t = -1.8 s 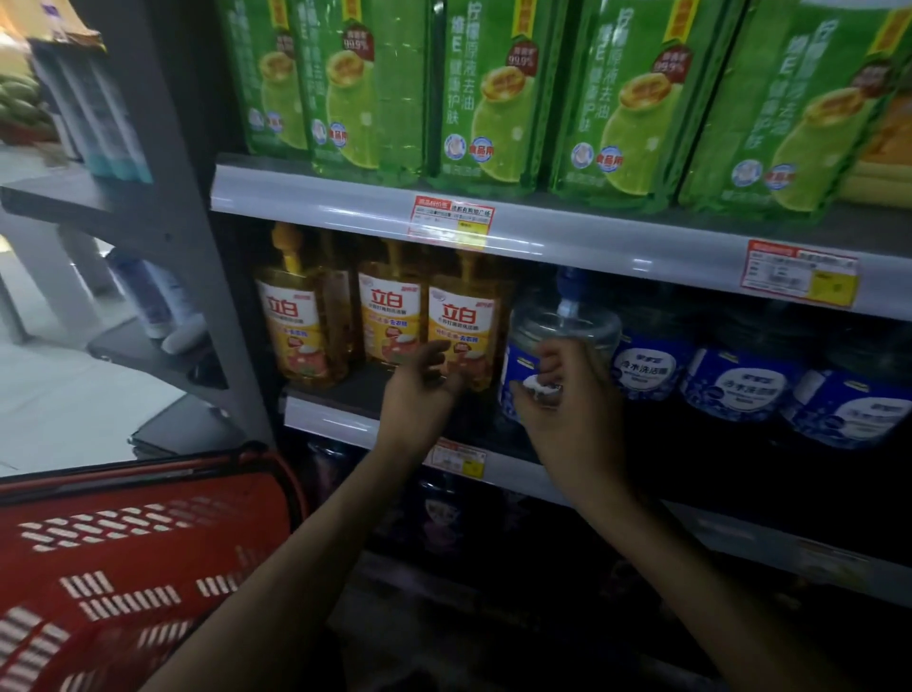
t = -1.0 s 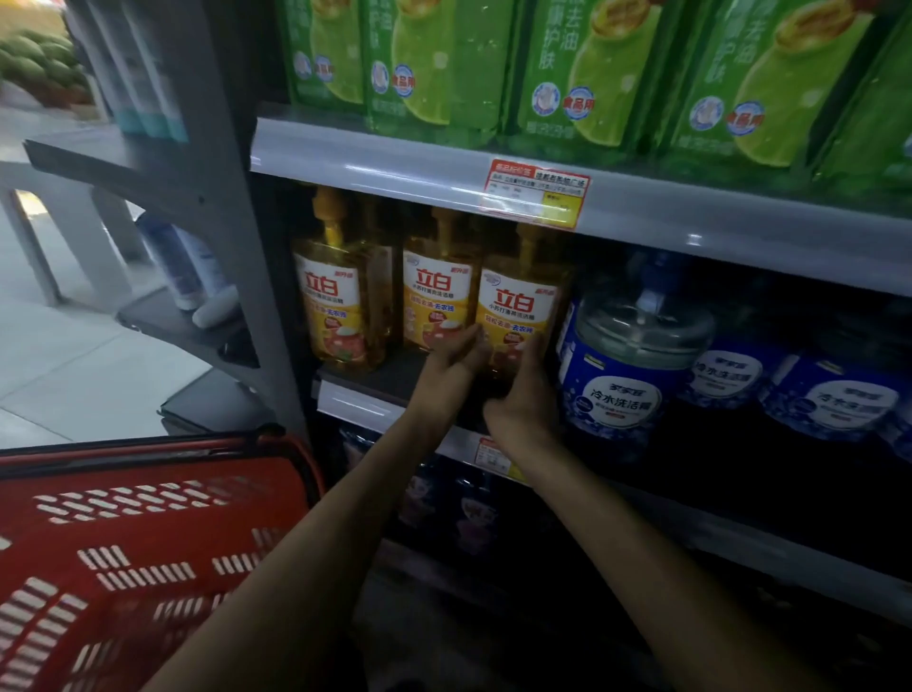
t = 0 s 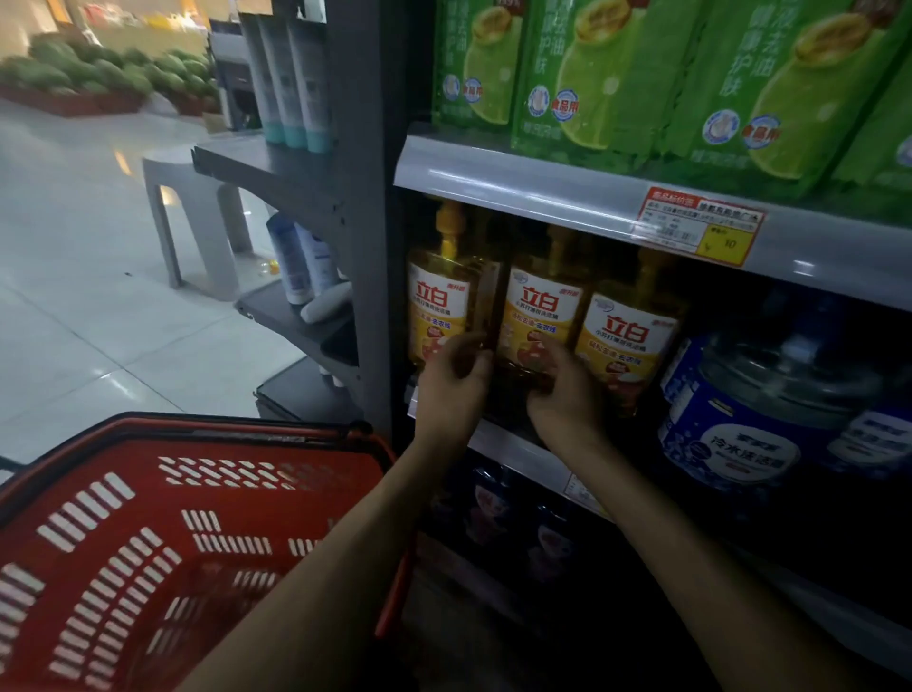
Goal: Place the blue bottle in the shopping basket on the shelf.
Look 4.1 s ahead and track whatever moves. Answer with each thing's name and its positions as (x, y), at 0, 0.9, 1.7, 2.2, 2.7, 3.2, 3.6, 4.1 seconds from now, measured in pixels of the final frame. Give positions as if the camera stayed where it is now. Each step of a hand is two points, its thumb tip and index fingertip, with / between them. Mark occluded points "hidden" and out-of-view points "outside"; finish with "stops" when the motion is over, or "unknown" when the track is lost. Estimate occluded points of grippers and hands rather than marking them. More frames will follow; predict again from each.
yellow dish soap pump bottle: (443, 304) (424, 297) (426, 294) (433, 297) (452, 304) (445, 303) (442, 306) (439, 319)
left hand: (488, 351)/(491, 338) (451, 350)/(445, 327) (412, 349)/(429, 328) (417, 350)/(429, 332) (434, 344)/(439, 325) (440, 347)/(445, 322) (461, 359)/(455, 341) (407, 466)/(394, 372)
right hand: (532, 395)/(537, 333) (439, 357)/(447, 316) (413, 335)/(457, 316) (421, 339)/(459, 321) (439, 354)/(476, 335) (441, 353)/(470, 341) (448, 371)/(478, 342) (409, 449)/(471, 332)

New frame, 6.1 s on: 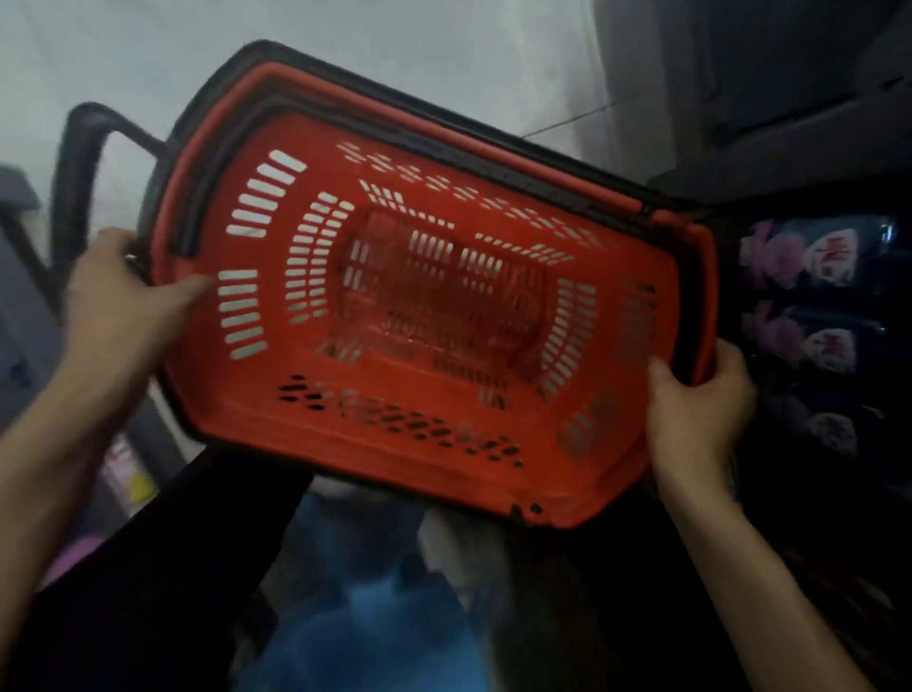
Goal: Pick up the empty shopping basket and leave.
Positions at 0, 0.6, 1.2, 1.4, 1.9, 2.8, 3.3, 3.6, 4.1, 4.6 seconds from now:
red shopping basket: (428, 300) outside hidden hidden hidden hidden hidden hidden hidden hidden

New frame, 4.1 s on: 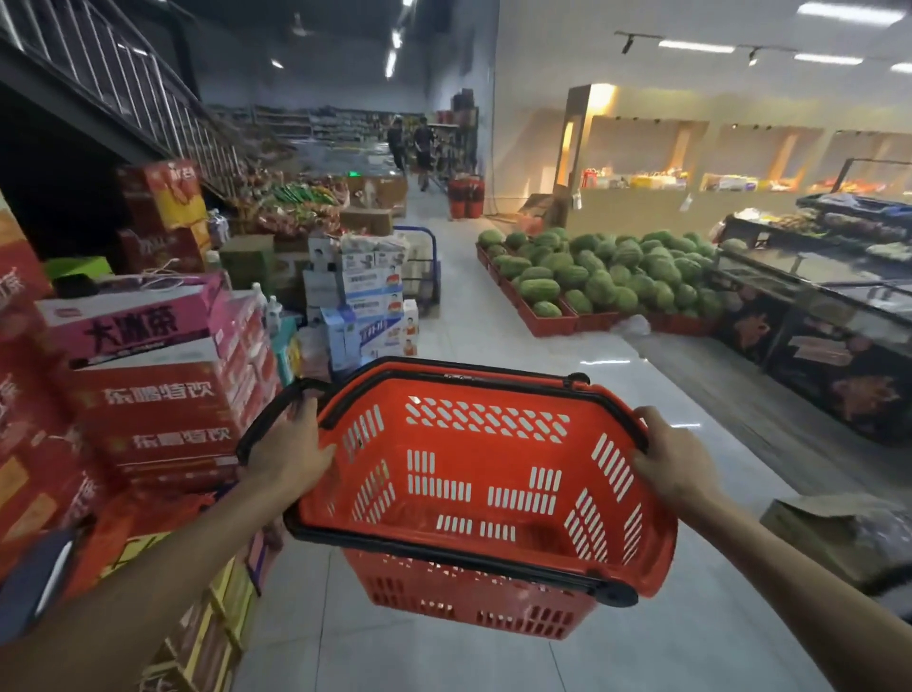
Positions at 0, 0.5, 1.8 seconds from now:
red shopping basket: (477, 492) (472, 374) (484, 457)
left hand: (338, 439)/(315, 393) (397, 356)/(382, 355) (451, 458)/(441, 459)
right hand: (614, 441)/(630, 422) (549, 342)/(557, 333) (531, 459)/(534, 456)

